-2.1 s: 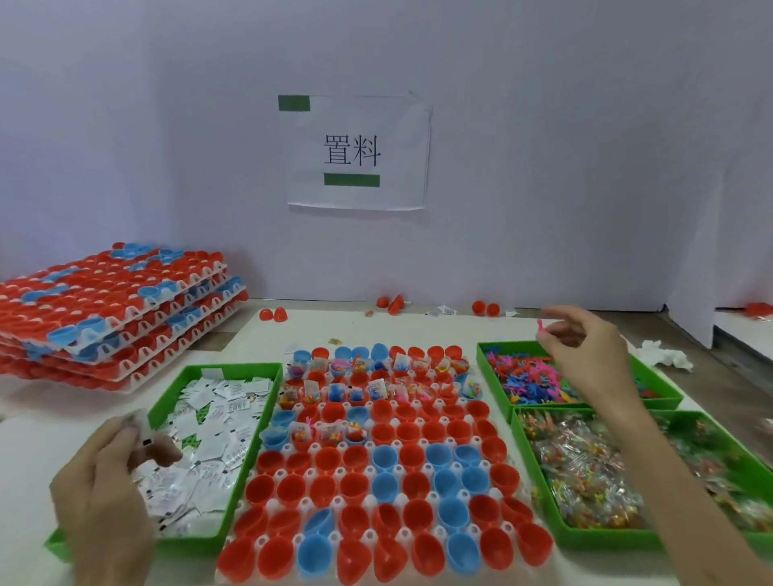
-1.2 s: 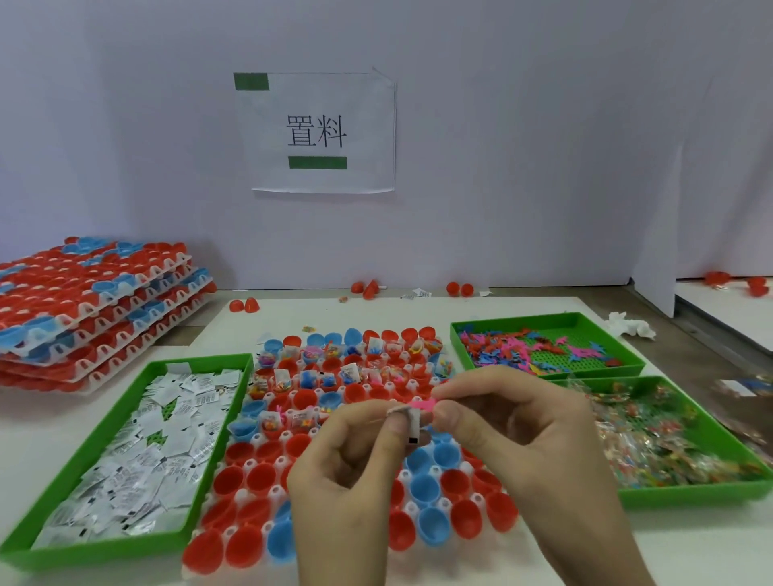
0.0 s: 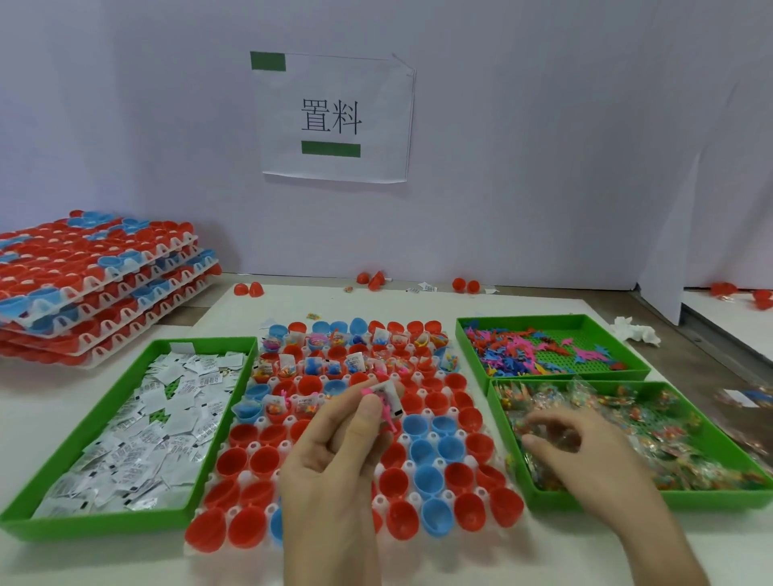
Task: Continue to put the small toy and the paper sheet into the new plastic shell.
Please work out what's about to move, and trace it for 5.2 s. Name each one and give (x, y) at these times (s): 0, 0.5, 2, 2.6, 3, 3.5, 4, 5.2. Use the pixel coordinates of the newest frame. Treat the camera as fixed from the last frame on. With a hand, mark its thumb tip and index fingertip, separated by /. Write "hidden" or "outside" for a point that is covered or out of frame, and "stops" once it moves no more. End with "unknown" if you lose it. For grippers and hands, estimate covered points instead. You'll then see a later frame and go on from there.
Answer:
pink plastic toy: (382, 408) (388, 413) (394, 407) (421, 452) (379, 382) (354, 397) (354, 403) (355, 403)
white paper sheet: (386, 398) (394, 404) (409, 408) (431, 458) (390, 382) hidden hidden (358, 398)
left hand: (382, 410)/(380, 385) (387, 417)/(392, 392) (423, 422)/(395, 376) (451, 478)/(423, 453) (271, 414)/(267, 393) (211, 433)/(211, 420) (211, 436)/(212, 419) (220, 437)/(225, 419)
right hand: (515, 439)/(516, 427) (515, 439)/(510, 435) (404, 434)/(409, 383) (419, 487)/(408, 435) (376, 401)/(369, 377) (353, 401)/(344, 392) (360, 392)/(348, 389) (482, 361)/(488, 350)

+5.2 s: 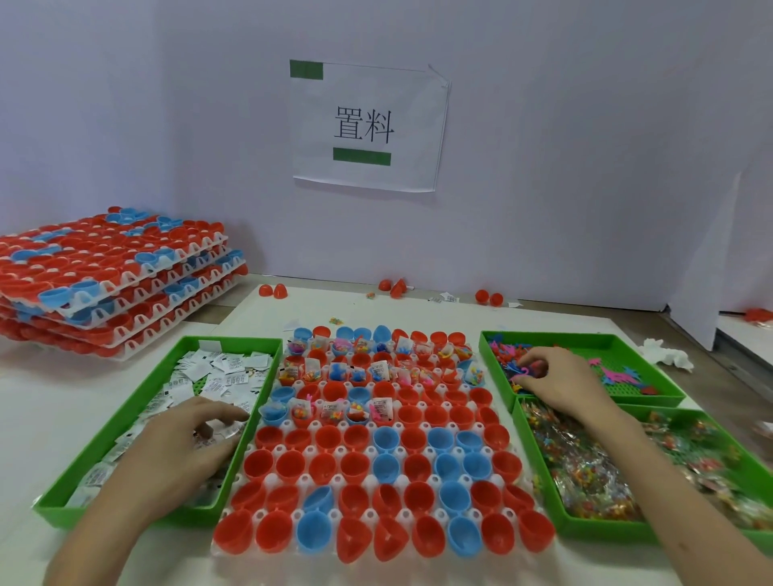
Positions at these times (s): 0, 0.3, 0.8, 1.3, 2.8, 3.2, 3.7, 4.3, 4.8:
dark blue plastic toy: hidden hidden hidden (540, 340) (440, 422) (443, 430) (454, 434) (468, 430) (448, 430)
white paper sheet: hidden hidden hidden hidden (438, 433) (439, 430) (450, 444) (465, 438) (451, 436)
clear packet of colorful pieces: hidden hidden hidden hidden hidden hidden (572, 438) (478, 403) hidden
left hand: (246, 437)/(253, 420) (236, 442)/(244, 437) (230, 431)/(233, 421) (215, 390)/(200, 373) (455, 444)/(452, 399) (449, 443)/(452, 411) (469, 458)/(462, 399) (491, 461)/(474, 399) (473, 464)/(452, 413)
right hand: (507, 376)/(513, 366) (515, 359)/(513, 365) (532, 349)/(531, 360) (548, 332)/(549, 348) (530, 399)/(528, 416) (548, 452)/(539, 446) (570, 423)/(578, 420) (485, 423)/(486, 383) (464, 443)/(461, 404)

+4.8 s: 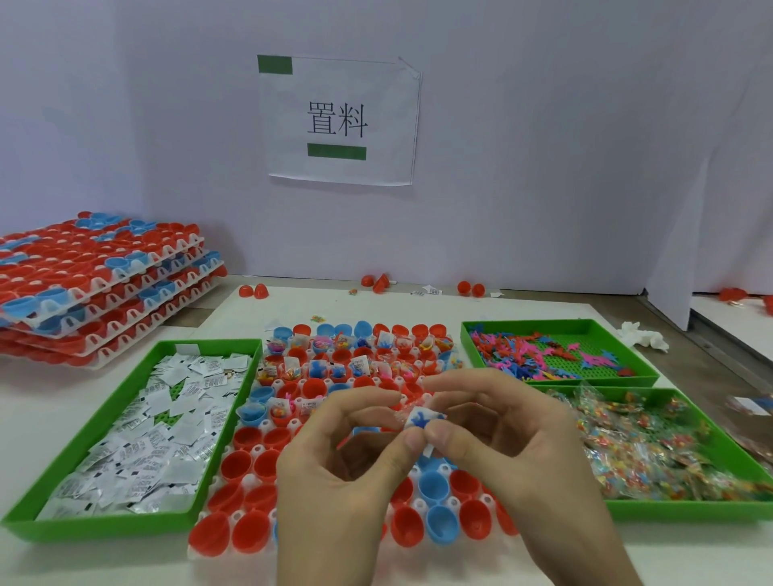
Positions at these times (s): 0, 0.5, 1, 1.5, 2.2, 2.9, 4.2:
dark blue plastic toy: (420, 420) (425, 436) (424, 389) (389, 406) stops
white paper sheet: (423, 426) (428, 435) (429, 388) (412, 397) (393, 407) stops
yellow plastic toy: hidden hidden hidden hidden hidden (520, 370) (445, 437)
left hand: (437, 452)/(416, 403) (429, 466)/(424, 438) (204, 412)/(212, 397) (196, 440)/(188, 436) (190, 434)/(195, 422) (186, 431)/(183, 433) (433, 440)/(434, 404)
right hand: (426, 432)/(422, 394) (421, 451)/(413, 419) (425, 391)/(418, 387) (390, 403)/(374, 406) (511, 365)/(506, 366) (524, 360)/(511, 351) (449, 412)/(447, 404)

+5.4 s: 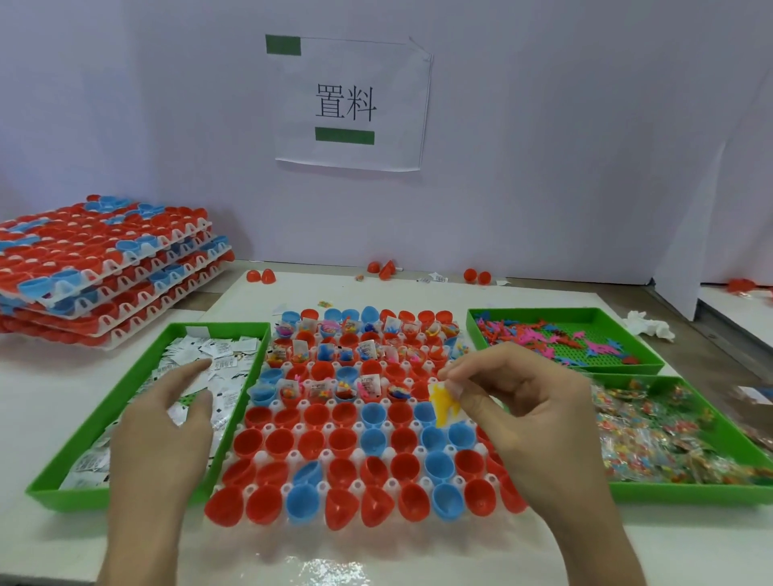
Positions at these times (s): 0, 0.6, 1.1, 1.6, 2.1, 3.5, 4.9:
yellow plastic toy: (443, 404) (409, 388) (378, 384) (440, 417) (425, 440) (414, 435) (422, 390)
white paper sheet: (440, 394) (410, 402) (380, 392) (442, 413) (429, 435) (410, 434) hidden
left hand: (208, 388)/(215, 351) (415, 399)/(428, 375) (390, 390)/(388, 381) (454, 438)/(454, 415) (450, 463)/(432, 393) (431, 449)/(411, 435) (349, 419)/(352, 406)
right hand: (445, 386)/(447, 376) (532, 358)/(538, 331) (539, 406)/(537, 407) (448, 396)/(444, 384) (431, 446)/(427, 427) (419, 437)/(411, 428) (425, 375)/(419, 382)

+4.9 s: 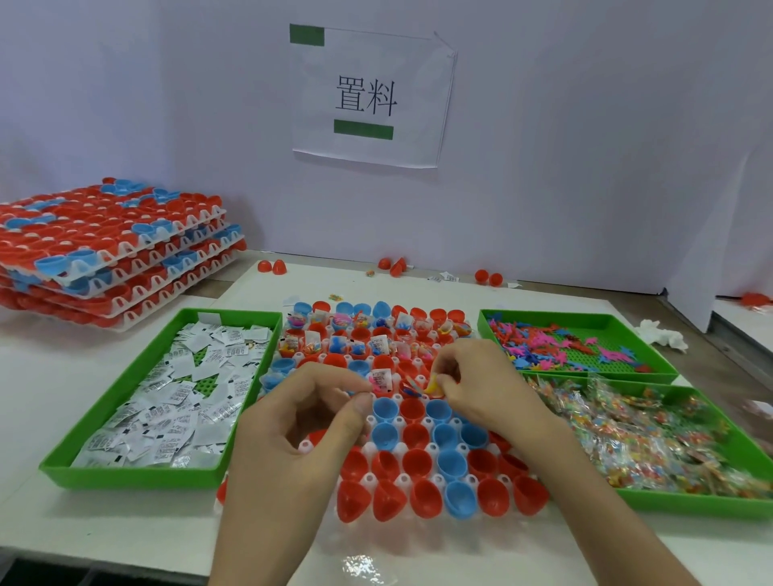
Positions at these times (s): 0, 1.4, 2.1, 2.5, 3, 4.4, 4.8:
light blue plastic toy: hidden hidden (545, 324) (531, 308) (479, 342) (430, 391) (435, 393)
white paper sheet: hidden hidden (234, 392) (232, 382) (213, 336) (427, 380) (430, 383)
left hand: (372, 409)/(376, 397) (233, 399)/(232, 382) (236, 398)/(233, 395) (225, 377)/(222, 382) (209, 334)/(192, 320) (429, 402)/(426, 366) (431, 403)/(431, 369)
right hand: (438, 372)/(432, 379) (531, 356)/(535, 357) (547, 327)/(547, 324) (528, 312)/(532, 306) (487, 344)/(483, 328) (547, 415)/(546, 389) (542, 424)/(536, 409)

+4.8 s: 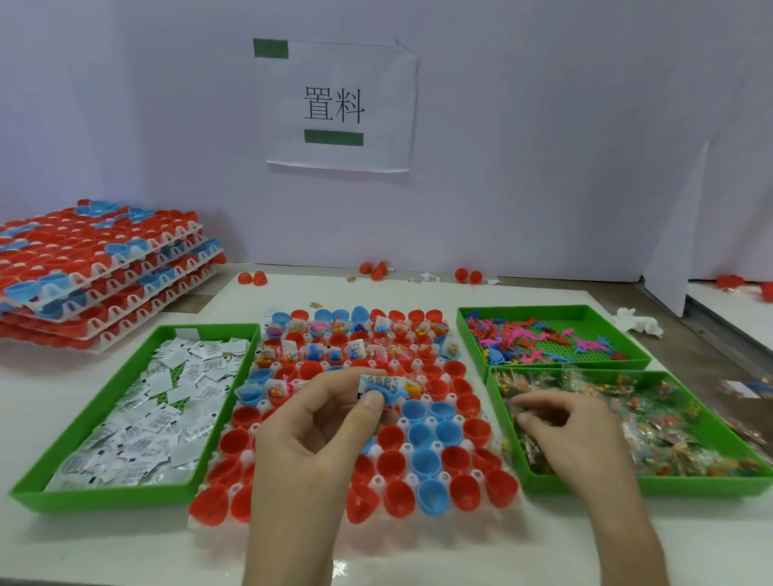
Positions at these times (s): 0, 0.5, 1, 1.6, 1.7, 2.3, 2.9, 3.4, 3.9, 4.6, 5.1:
light blue plastic toy: (386, 394) (375, 392) (371, 393) (370, 395) (369, 397) (369, 407) (376, 409) (388, 415) (364, 398) (437, 371) (431, 388)
white paper sheet: (382, 384) (373, 383) (369, 384) (371, 389) (371, 391) (378, 407) (383, 408) (396, 411) (370, 393) (440, 368) hidden
clear packet of colorful pieces: hidden hidden (541, 372) (477, 358) (434, 370) (384, 390) hidden hidden hidden hidden hidden
left hand: (382, 404)/(383, 371) (374, 402)/(376, 366) (369, 405)/(371, 366) (375, 404)/(379, 379) (372, 409)/(377, 377) (372, 424)/(371, 388) (381, 425)/(378, 400) (398, 429)/(396, 405) (366, 423)/(359, 392) (324, 398)/(335, 389) (305, 402)/(314, 395)
right hand: (515, 418)/(508, 403) (541, 372)/(547, 375) (541, 362)/(549, 366) (479, 360)/(484, 346) (447, 370)/(442, 356) (397, 397)/(384, 380) (370, 430)/(367, 393) (397, 422)/(378, 395) (368, 410)/(365, 380) (436, 371)/(421, 370) (430, 383)/(423, 384)

